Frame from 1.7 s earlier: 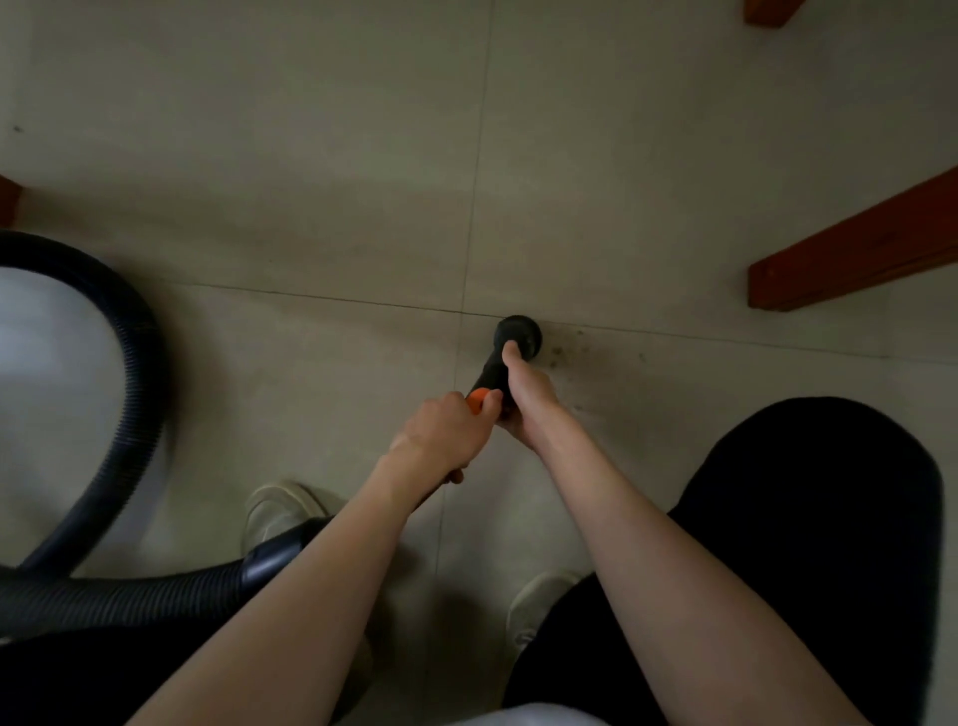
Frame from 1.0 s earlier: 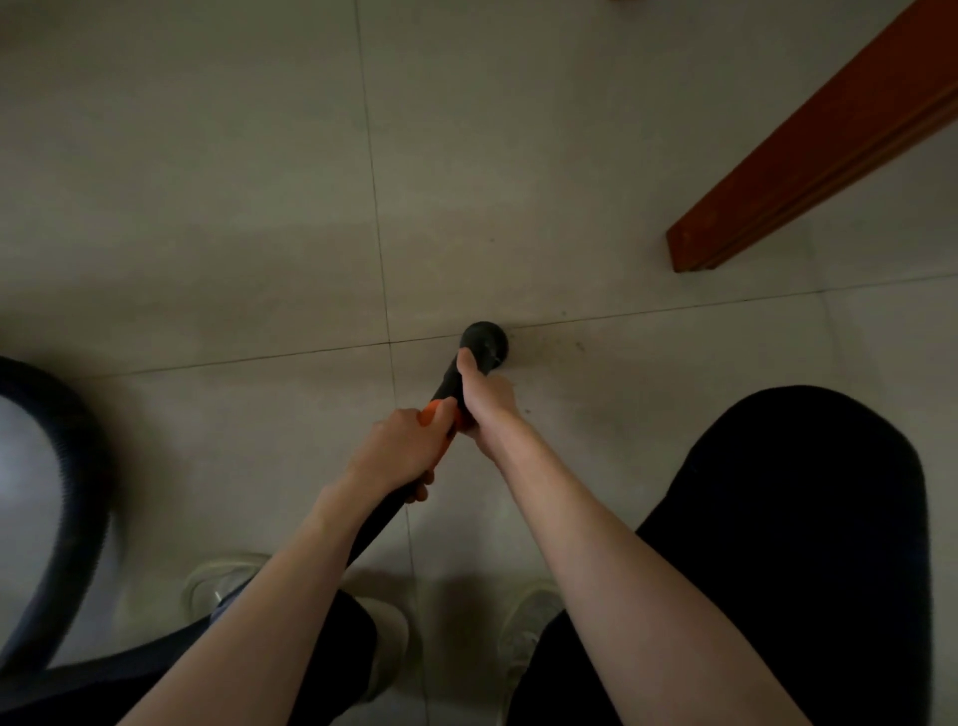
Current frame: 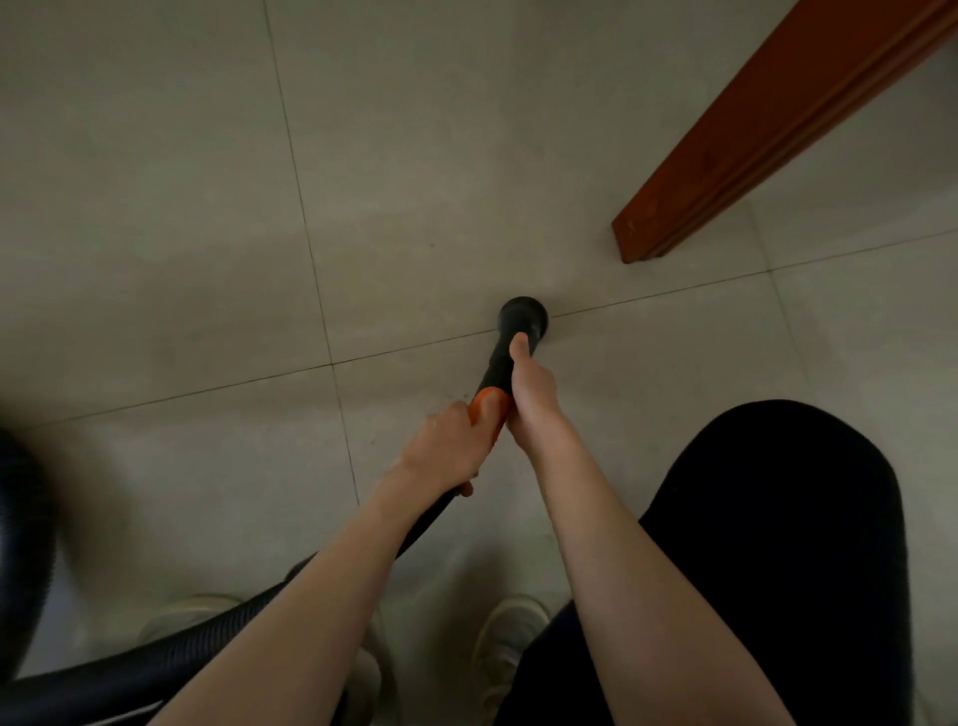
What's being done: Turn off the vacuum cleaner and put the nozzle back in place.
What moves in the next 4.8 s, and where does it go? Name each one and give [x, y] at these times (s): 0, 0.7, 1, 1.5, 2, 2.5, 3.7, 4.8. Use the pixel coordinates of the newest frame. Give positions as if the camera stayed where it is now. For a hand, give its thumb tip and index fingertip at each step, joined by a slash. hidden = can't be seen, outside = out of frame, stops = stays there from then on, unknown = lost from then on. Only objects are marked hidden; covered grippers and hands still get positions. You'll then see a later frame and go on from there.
black vacuum hose with orange-collared brush nozzle: [489, 401] [534, 391] [491, 448] [450, 499] [418, 505] [365, 542] [201, 493] [283, 617]
left hand: [497, 389]/[480, 434] [527, 379]/[514, 426] [486, 439]/[470, 488] [450, 493]/[424, 554] [408, 500]/[385, 564] [351, 541]/[333, 609] [177, 487]/[186, 532] [270, 609]/[261, 649]
right hand: [512, 338]/[502, 369] [558, 320]/[547, 352] [511, 373]/[500, 403] [472, 420]/[454, 446] [439, 424]/[425, 454] [388, 459]/[381, 485] [211, 416]/[228, 443] [312, 526]/[326, 538]

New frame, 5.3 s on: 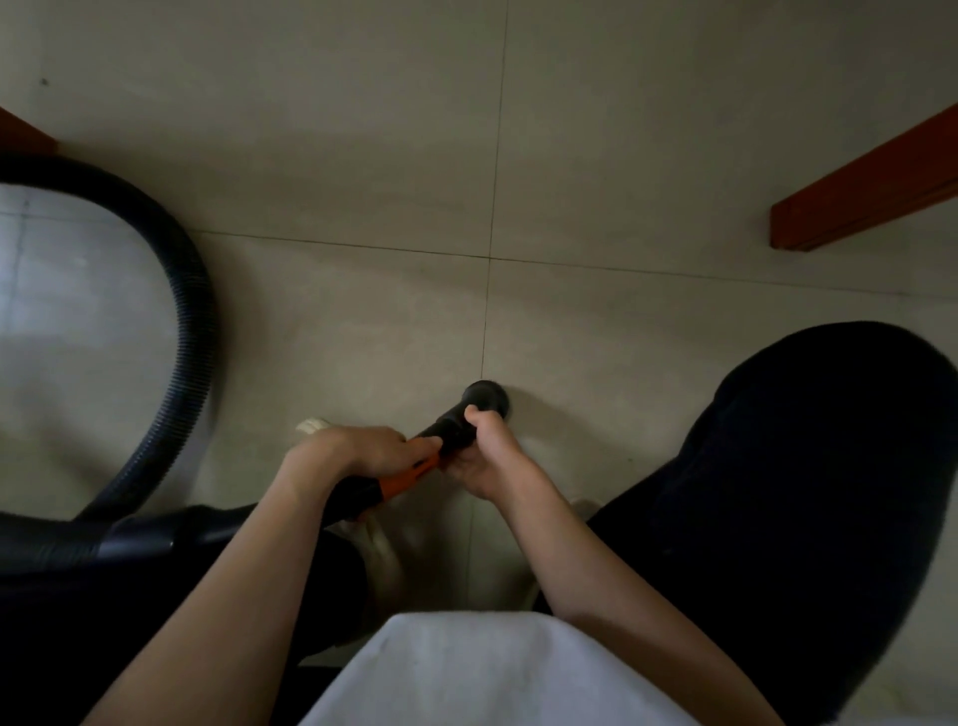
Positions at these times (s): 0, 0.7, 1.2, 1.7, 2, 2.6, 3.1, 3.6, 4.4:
black vacuum hose with orange-collared brush nozzle: [419, 461] [519, 461] [557, 475] [561, 431] [572, 401] [528, 341] [467, 315] [533, 253] [591, 228]
left hand: [440, 435]/[405, 476] [549, 452]/[506, 472] [593, 473]/[541, 488] [587, 427]/[545, 448] [587, 395]/[553, 420] [536, 329]/[509, 367] [473, 303]/[446, 348] [518, 260]/[501, 303] [576, 240]/[554, 279]
right hand: [461, 411]/[439, 427] [564, 428]/[548, 442] [603, 455]/[582, 458] [607, 404]/[579, 419] [621, 358]/[598, 378] [561, 291]/[556, 312] [489, 264]/[496, 292] [551, 195]/[544, 224] [604, 172]/[591, 196]

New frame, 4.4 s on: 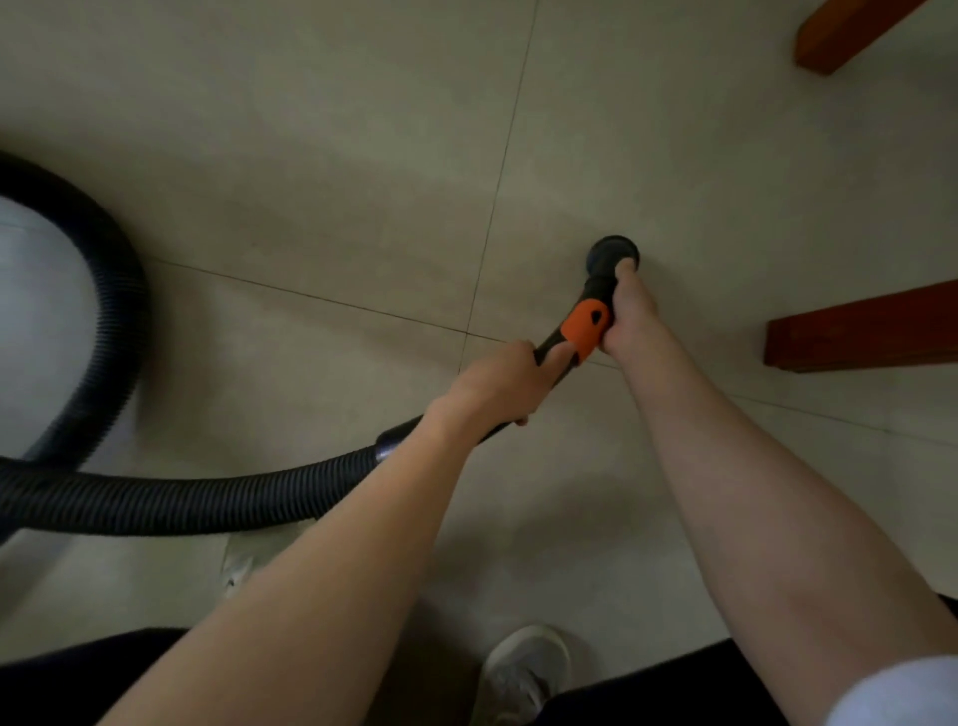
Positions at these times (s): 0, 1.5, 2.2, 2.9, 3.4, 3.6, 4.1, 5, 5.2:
black vacuum hose with orange-collared brush nozzle: [585, 325] [198, 411] [339, 446] [190, 329] [120, 397] [106, 380] [68, 506] hidden hidden
left hand: [569, 345]/[538, 382] [163, 435]/[180, 498] [327, 450]/[316, 486] [164, 326]/[180, 385] [70, 393]/[100, 458] [44, 380]/[85, 450] [15, 514]/[37, 585] unknown
right hand: [606, 263]/[587, 283] [200, 319]/[217, 353] [365, 364]/[358, 392] [196, 252]/[195, 295] [127, 311]/[141, 342] [105, 295]/[132, 326] [62, 420]/[99, 451] unknown

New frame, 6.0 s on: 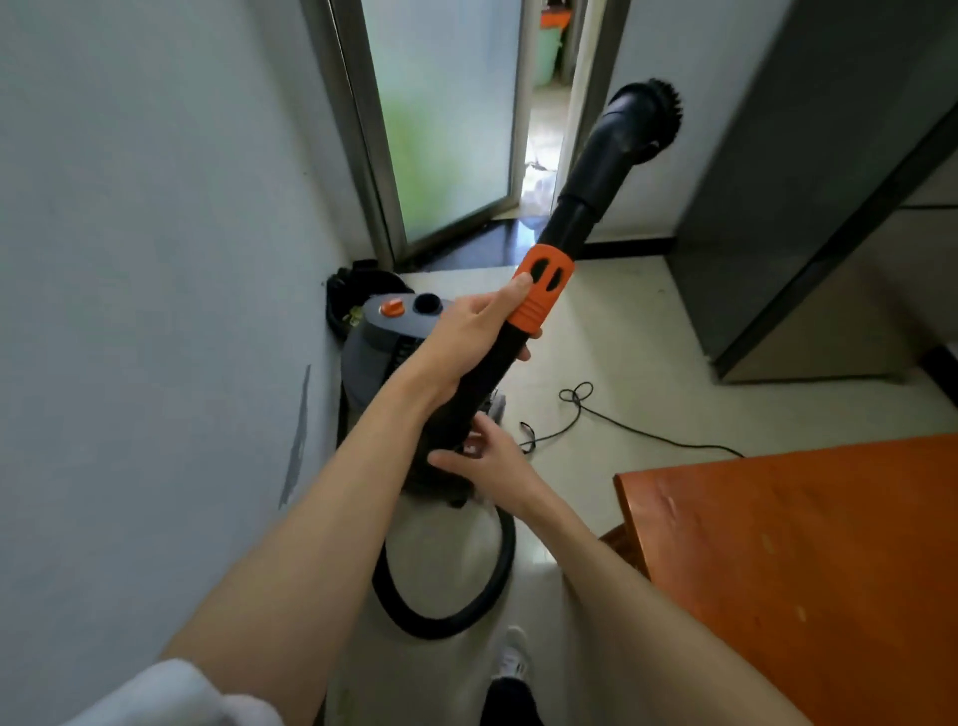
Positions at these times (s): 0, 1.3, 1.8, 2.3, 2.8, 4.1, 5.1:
black vacuum hose with orange-collared brush nozzle: [537, 290] [449, 29] [456, 214] [454, 245] [442, 259] [382, 298] [359, 401]
left hand: [530, 277]/[539, 325] [437, 19]/[469, 35] [434, 303]/[430, 309] [453, 315]/[439, 328] [408, 294]/[396, 302] [400, 349]/[407, 319] [421, 420]/[429, 372]
right hand: [425, 453]/[437, 416] [486, 139]/[497, 135] [470, 266]/[482, 271] [465, 295]/[475, 294] [458, 306]/[470, 308] [411, 343]/[428, 338] [442, 418]/[468, 401]

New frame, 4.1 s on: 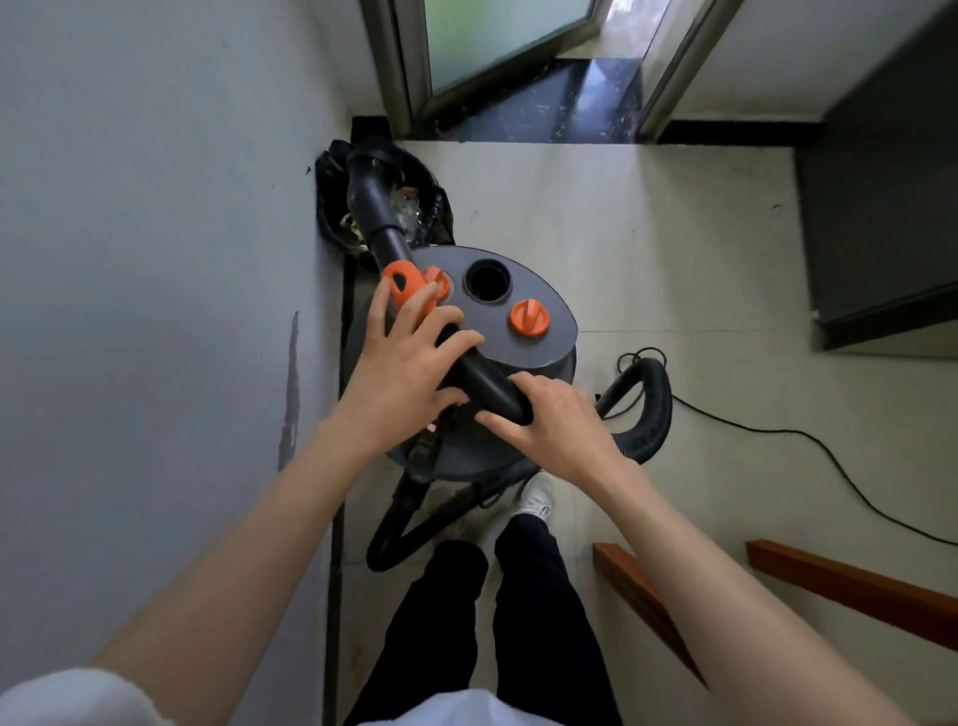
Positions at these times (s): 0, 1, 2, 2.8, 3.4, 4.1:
black vacuum hose with orange-collared brush nozzle: [421, 304] [392, 630] [406, 535] [395, 477] [406, 482] [414, 490]
left hand: [451, 404]/[466, 349] [508, 642]/[528, 548] [400, 554]/[407, 503] [379, 491]/[374, 456] [406, 490]/[388, 463] [401, 514]/[390, 470]
right hand: [475, 410]/[499, 383] [558, 680]/[605, 631] [414, 569]/[452, 535] [435, 527]/[460, 506] [428, 498]/[463, 501] [438, 528]/[466, 509]

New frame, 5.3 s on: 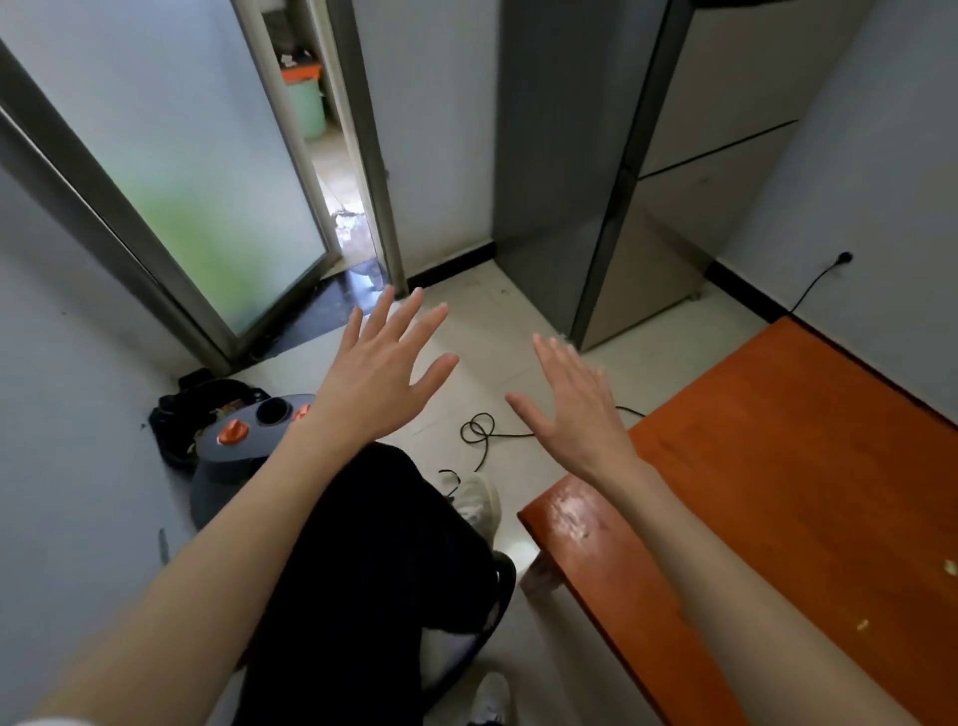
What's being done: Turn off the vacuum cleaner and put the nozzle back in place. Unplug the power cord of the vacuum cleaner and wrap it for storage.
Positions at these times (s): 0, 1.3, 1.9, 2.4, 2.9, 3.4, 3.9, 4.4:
black power cord with plug: [516, 436] [516, 436] [516, 436] [516, 436] [516, 436] [516, 436] [829, 286] [850, 241]
left hand: [452, 352]/[443, 296] [530, 122]/[535, 127] [662, 124]/[670, 145] [822, 140]/[819, 135] [890, 145]/[888, 140] [856, 235]/[849, 241] [825, 267]/[832, 269] [843, 229]/[855, 231]
right hand: [507, 390]/[536, 328] [574, 134]/[609, 117] [722, 159]/[763, 146] [893, 146]/[938, 136] [942, 150]/outside [898, 234]/[889, 244] [834, 261]/[837, 261] [840, 263]/[829, 263]

